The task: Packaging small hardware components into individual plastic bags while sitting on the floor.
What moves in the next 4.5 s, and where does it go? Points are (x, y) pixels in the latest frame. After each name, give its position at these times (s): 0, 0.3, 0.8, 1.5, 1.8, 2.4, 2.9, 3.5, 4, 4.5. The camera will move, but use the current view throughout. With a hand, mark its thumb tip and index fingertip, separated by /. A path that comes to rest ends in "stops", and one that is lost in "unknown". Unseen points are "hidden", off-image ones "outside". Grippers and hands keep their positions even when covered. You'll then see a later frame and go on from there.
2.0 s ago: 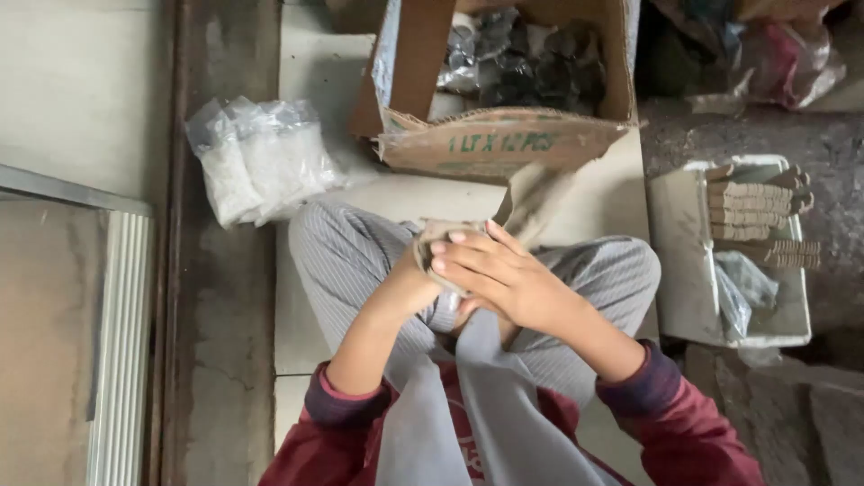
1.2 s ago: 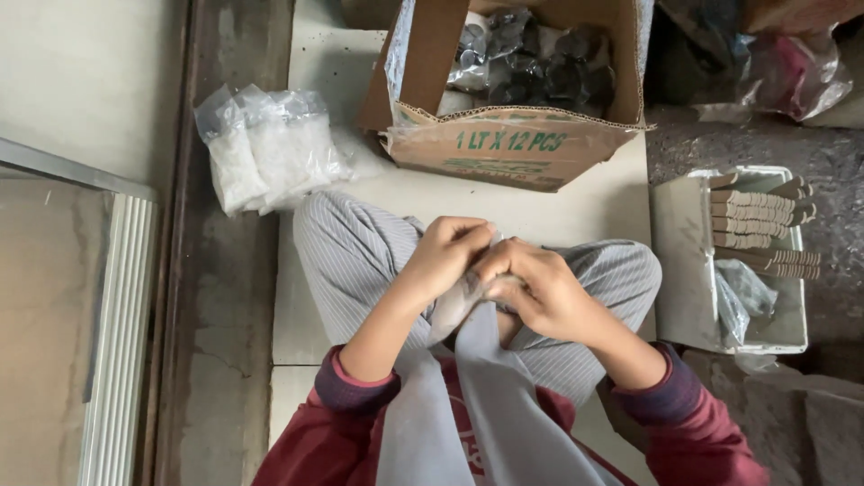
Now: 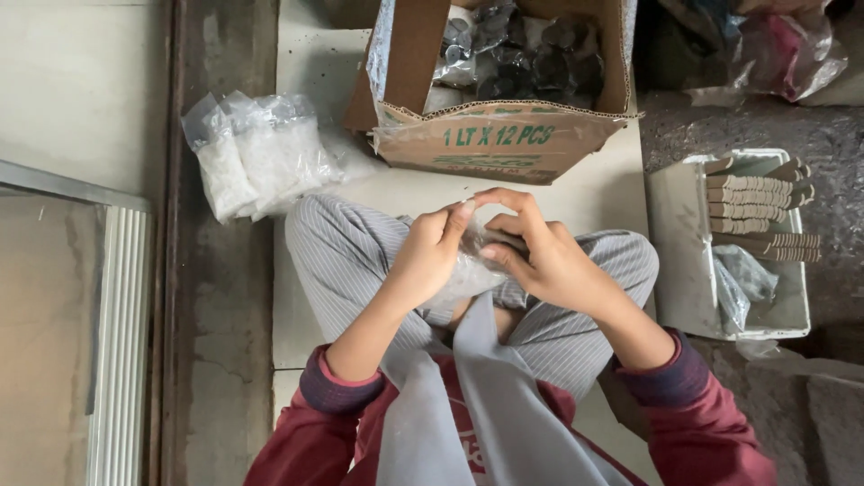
clear plastic bag of white pieces: (466, 273) (473, 273) (478, 283) (462, 271) (459, 260) (474, 265) (417, 246) (434, 220) (451, 196) (486, 211)
grey-beige wiping cloth: (502, 246) (524, 258) (530, 248) (567, 240) (487, 229) (540, 202) (464, 255) (464, 242) (462, 258) (507, 263)
left hand: (464, 205)/(479, 216) (475, 215)/(488, 227) (489, 210)/(478, 265) (423, 197)/(480, 211) (427, 207)/(467, 217) (411, 217)/(456, 174) (361, 224)/(405, 180) (382, 212)/(391, 139) (405, 154)/(439, 116) (512, 239)/(460, 173)
right hand: (486, 247)/(482, 195) (498, 250)/(481, 212) (503, 255)/(487, 212) (611, 185)/(606, 173) (473, 250)/(455, 225) (575, 175)/(562, 129) (470, 310)/(444, 281) (396, 318)/(369, 275) (488, 225)/(472, 191) (507, 205)/(513, 171)

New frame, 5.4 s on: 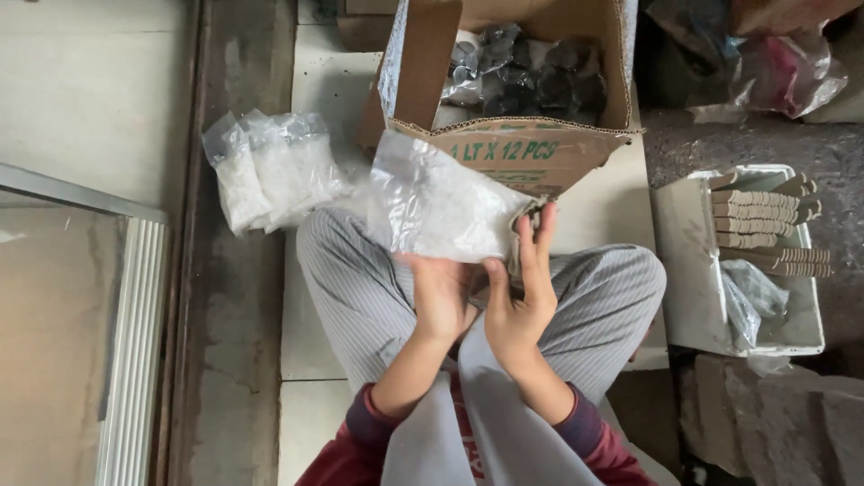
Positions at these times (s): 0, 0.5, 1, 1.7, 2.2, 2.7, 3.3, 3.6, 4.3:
clear plastic bag of white pieces: (443, 207) (432, 191) (438, 205) (454, 185) (438, 233) (454, 252) (437, 202) (450, 234) (445, 224)
grey-beige wiping cloth: (521, 243) (526, 271) (492, 262) (512, 255) (552, 274) (484, 234) (486, 235) (508, 284) (586, 223)
left hand: (415, 250)/(467, 208) (446, 222)/(425, 211) (453, 213)/(427, 198) (439, 201)/(412, 191) (417, 240)/(456, 189) (436, 268)/(454, 236) (423, 226)/(459, 201) (412, 226)/(454, 191) (456, 235)/(455, 219)
right hand: (492, 254)/(527, 215) (552, 302)/(567, 261) (487, 222)/(470, 178) (480, 264)/(517, 269) (587, 295)/(560, 312) (496, 219)/(493, 165) (448, 271)/(435, 244) (505, 198)/(490, 158) (629, 224)/(624, 185)

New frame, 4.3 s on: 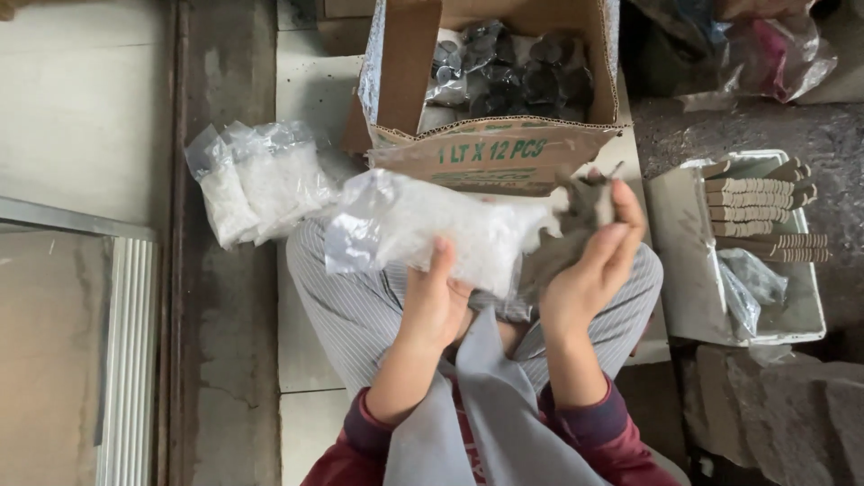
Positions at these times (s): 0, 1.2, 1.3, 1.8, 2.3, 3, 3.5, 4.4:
clear plastic bag of white pieces: (432, 232) (400, 253) (403, 242) (323, 204) (267, 164) (267, 179) stops
grey-beige wiping cloth: (570, 229) (495, 255) (480, 270) (391, 272) (339, 210) (488, 248) (483, 260) (483, 260)
clear plastic bag of white pieces: hidden hidden hidden hidden hidden hidden (447, 76) (433, 143)
left hand: (443, 244)/(442, 226) (428, 227)/(414, 214) (415, 215)/(410, 214) (310, 205)/(264, 197) (237, 183)/(213, 160) (464, 228)/(464, 201) (470, 128)/(465, 103) (446, 157)/(468, 160)
right hand: (615, 227)/(608, 187) (495, 245)/(496, 233) (485, 254)/(482, 246) (350, 236)/(351, 228) (255, 195)/(247, 167) (477, 260)/(477, 245) (534, 223)/(526, 212) (457, 151)/(449, 157)

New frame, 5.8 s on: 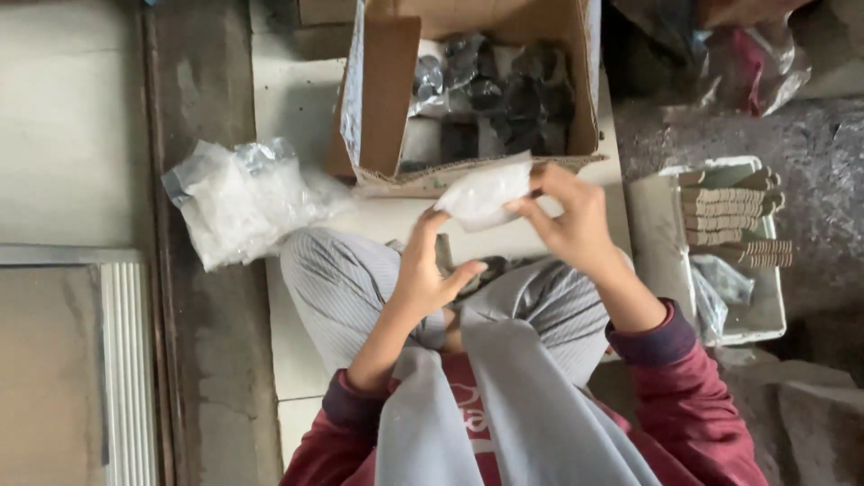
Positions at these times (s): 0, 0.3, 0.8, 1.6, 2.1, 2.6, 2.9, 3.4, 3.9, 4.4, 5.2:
grey-beige wiping cloth: (475, 273) (475, 273) (466, 287) (470, 246) (479, 233) (488, 234) (498, 201) (529, 247) (469, 246) (507, 184) (503, 247)
clear plastic bag of white pieces: (483, 193) (457, 252) (426, 250) (473, 194) (433, 207) (470, 257) (442, 212) (457, 236) (432, 194) (429, 210) (414, 189)
left hand: (484, 263)/(451, 211) (452, 271)/(433, 239) (426, 264)/(408, 228) (433, 213)/(470, 195) (405, 208)/(442, 181) (442, 222)/(488, 193) (416, 217)/(445, 179) (422, 203)/(433, 174) (403, 190)/(432, 167) (383, 205)/(414, 160) (335, 168)/(367, 128)
right hand: (503, 204)/(518, 196) (489, 249)/(480, 247) (469, 291)/(474, 273) (445, 268)/(471, 235) (470, 232)/(470, 181) (473, 183)/(432, 155) (508, 199)/(490, 158) (519, 233)/(521, 235) (441, 278)/(458, 207) (526, 194)/(536, 148) (506, 260)/(499, 273)

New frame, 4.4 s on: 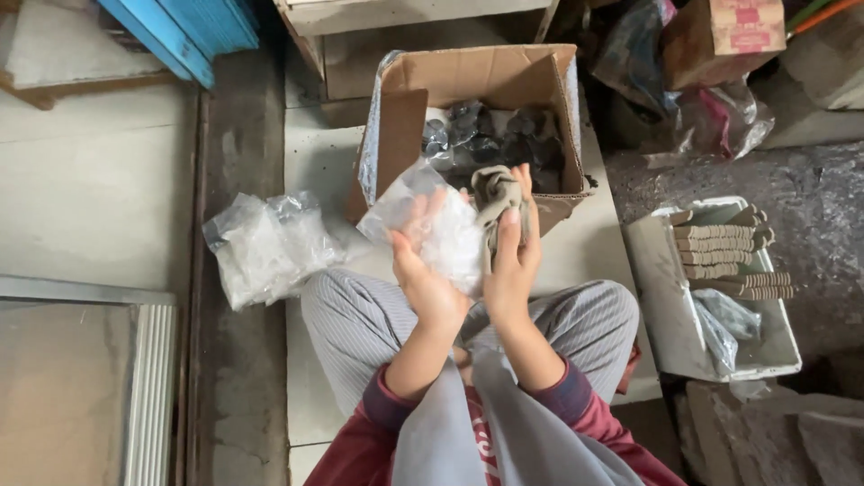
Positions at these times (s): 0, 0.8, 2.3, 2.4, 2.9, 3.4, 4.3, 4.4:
grey-beige wiping cloth: (497, 203) (504, 273) (554, 235) (554, 235) (521, 288) (530, 262) (536, 262) (521, 280)
clear plastic bag of white pieces: (432, 227) (420, 214) (470, 257) (470, 256) (445, 249) (458, 255) (435, 249) (436, 253)
left hand: (394, 224)/(420, 189) (354, 198)/(381, 165) (421, 232)/(436, 212) (446, 243)/(452, 229) (462, 255)/(457, 239) (476, 262)/(456, 251) (447, 253)/(421, 237) (452, 246)/(421, 231)
right hand: (513, 211)/(520, 174) (508, 285)/(502, 298) (537, 234)/(530, 227) (535, 233)/(535, 227) (484, 287)/(511, 281) (523, 255)/(524, 246) (529, 252)/(521, 234) (491, 268)/(497, 256)

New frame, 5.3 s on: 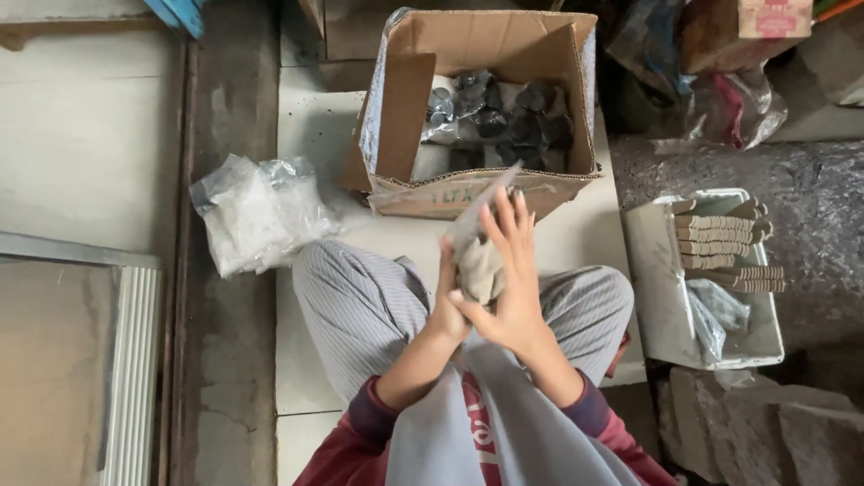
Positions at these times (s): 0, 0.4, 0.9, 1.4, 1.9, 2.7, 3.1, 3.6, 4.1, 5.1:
grey-beige wiping cloth: (481, 263) (472, 273) (528, 279) (498, 280) (585, 258) (514, 271) (506, 264) (511, 264) (530, 241) (523, 267)
clear plastic bag of white pieces: (473, 223) (453, 228) (461, 244) (449, 253) (469, 248) (471, 290) (467, 282) (475, 298) (475, 283) (473, 280)
left hand: (446, 229)/(490, 219) (406, 215)/(472, 207) (403, 220)/(442, 211) (426, 214)/(439, 207) (473, 234)/(471, 227) (496, 263)/(496, 273) (481, 248)/(479, 257) (491, 265)/(484, 285) (480, 255)/(491, 258) (494, 262)/(489, 266)
right hand: (451, 301)/(488, 211) (446, 324)/(435, 274) (507, 271)/(539, 234) (500, 268)/(509, 249) (589, 246)/(618, 226) (489, 279)/(486, 255) (484, 287)/(496, 241) (498, 270)/(501, 235) (521, 235)/(530, 222) (497, 261)/(494, 249)

